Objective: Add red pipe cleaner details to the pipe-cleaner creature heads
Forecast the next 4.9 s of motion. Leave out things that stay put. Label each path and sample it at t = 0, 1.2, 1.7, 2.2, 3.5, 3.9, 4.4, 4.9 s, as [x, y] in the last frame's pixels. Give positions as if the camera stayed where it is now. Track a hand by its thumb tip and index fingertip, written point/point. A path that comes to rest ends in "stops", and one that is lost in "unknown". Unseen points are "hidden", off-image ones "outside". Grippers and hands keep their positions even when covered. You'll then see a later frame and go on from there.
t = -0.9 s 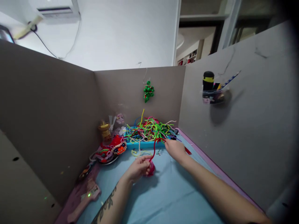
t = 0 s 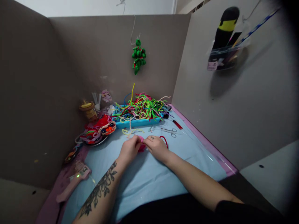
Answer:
pink pipe-cleaner creature head: [141, 144] [143, 150] [143, 150] [143, 150] [146, 152] [146, 155] [142, 140] [140, 148]
red pipe cleaner: [164, 139] [144, 142] [144, 142] [144, 143] [177, 147] [182, 150] [178, 152] [175, 151]
left hand: [141, 143]/[143, 143] [143, 144]/[143, 139] [143, 144]/[142, 144] [143, 145]/[143, 144] [143, 145]/[143, 148] [145, 148]/[146, 148] [144, 146]/[143, 149] [146, 149]/[149, 149]
right hand: [145, 143]/[143, 144] [146, 141]/[144, 143] [146, 143]/[143, 143] [146, 144]/[142, 145] [144, 142]/[146, 145] [147, 143]/[146, 147] [146, 143]/[146, 148] [148, 148]/[141, 147]

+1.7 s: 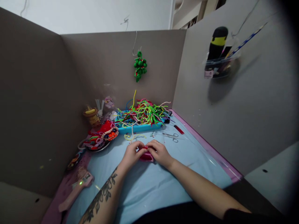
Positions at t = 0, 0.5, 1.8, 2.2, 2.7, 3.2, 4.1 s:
pink pipe-cleaner creature head: [146, 156] [146, 156] [149, 157] [149, 161] [144, 146] [143, 153] [146, 146]
red pipe cleaner: [146, 147] [147, 148] [180, 152] [185, 155] [181, 157] [178, 156] [178, 157]
left hand: [145, 149]/[145, 150] [145, 150]/[146, 150] [146, 151]/[146, 153] [148, 153]/[148, 154] [146, 152]/[146, 155] [149, 155]/[152, 154] [148, 151]/[150, 151]

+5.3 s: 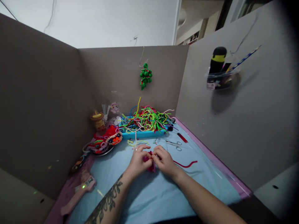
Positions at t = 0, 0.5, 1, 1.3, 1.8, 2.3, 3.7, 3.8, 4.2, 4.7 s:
pink pipe-cleaner creature head: [150, 162] [149, 156] [148, 168] [149, 158] [148, 152] [149, 153] [148, 150] stops
red pipe cleaner: [180, 164] [190, 173] [182, 164] [180, 158] [181, 155] [179, 151] [176, 154] [178, 157] [179, 156] [180, 161]
left hand: [150, 159]/[152, 160] [148, 156]/[150, 157] [149, 161]/[149, 162] [149, 158]/[151, 158] [148, 157]/[150, 157] [149, 157]/[151, 158] [148, 157]/[150, 156] [148, 156]/[151, 156] [147, 156]/[149, 156] [144, 152]/[146, 145]
right hand: [154, 155]/[153, 159] [153, 155]/[150, 153] [154, 159]/[147, 156] [154, 156]/[150, 156] [153, 157]/[150, 157] [153, 158]/[151, 158] [153, 157]/[153, 160] [152, 157]/[154, 161] [151, 156]/[149, 156] [153, 153]/[152, 156]

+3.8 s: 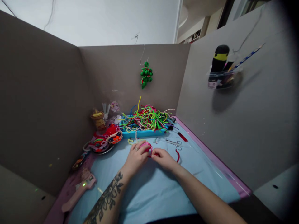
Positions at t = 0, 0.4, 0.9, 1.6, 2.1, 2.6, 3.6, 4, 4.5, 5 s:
red pipe cleaner: [178, 156] [179, 155] [180, 161] [179, 163] [180, 164] [160, 166] [178, 164] [178, 165] [160, 165] [159, 168]
left hand: [148, 155]/[151, 155] [148, 155]/[149, 154] [144, 151]/[146, 144] [148, 149]/[146, 141] [149, 149]/[145, 140] [143, 145]/[140, 139] [149, 149]/[143, 141] [147, 148]/[142, 141] [145, 146]/[141, 139] [149, 148]/[140, 138]
right hand: [153, 156]/[154, 160] [152, 155]/[149, 155] [153, 152]/[152, 155] [152, 151]/[152, 153] [152, 150]/[152, 153] [151, 151]/[151, 150] [151, 152]/[150, 154] [151, 150]/[151, 150] [151, 150]/[155, 153] [151, 150]/[154, 153]

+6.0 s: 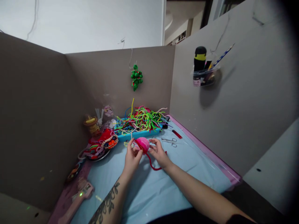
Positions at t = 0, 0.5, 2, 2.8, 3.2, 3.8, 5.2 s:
pink pipe-cleaner creature head: [143, 145] [149, 148] [143, 147] [145, 147] [143, 147] [142, 146] [126, 140]
red pipe cleaner: [154, 168] [155, 171] [168, 159] [168, 158] [168, 157] [155, 164] [144, 146]
left hand: [144, 150]/[136, 140] [145, 151]/[141, 146] [142, 149]/[135, 143] [143, 149]/[136, 144] [141, 149]/[134, 144] [141, 149]/[133, 142] [128, 142]/[118, 139]
right hand: [149, 149]/[150, 142] [149, 151]/[149, 141] [146, 156]/[145, 157] [144, 159]/[144, 161] [146, 156]/[146, 159] [146, 153]/[149, 155] [157, 144]/[155, 144]

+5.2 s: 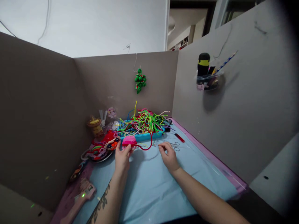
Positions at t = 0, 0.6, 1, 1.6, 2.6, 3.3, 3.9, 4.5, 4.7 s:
pink pipe-cleaner creature head: [129, 142] [137, 143] [139, 144] [139, 146] [140, 147] stops
red pipe cleaner: [147, 149] [151, 158] [154, 153] [156, 159] [156, 160] [158, 158] [154, 164] [157, 160] [156, 160]
left hand: [131, 144]/[121, 141] [135, 146]/[129, 141] [136, 147]/[133, 142] [140, 148]/[136, 145] [142, 149]/[135, 145] [146, 151]/[138, 145] [143, 149]/[136, 145] stops
right hand: [161, 147]/[158, 147] [158, 150]/[153, 144] [160, 146]/[157, 142] [155, 150]/[153, 148] [154, 154]/[153, 156] [149, 157]/[151, 159] [152, 157]/[152, 159] [150, 158]/[153, 159] [149, 157]/[152, 159]

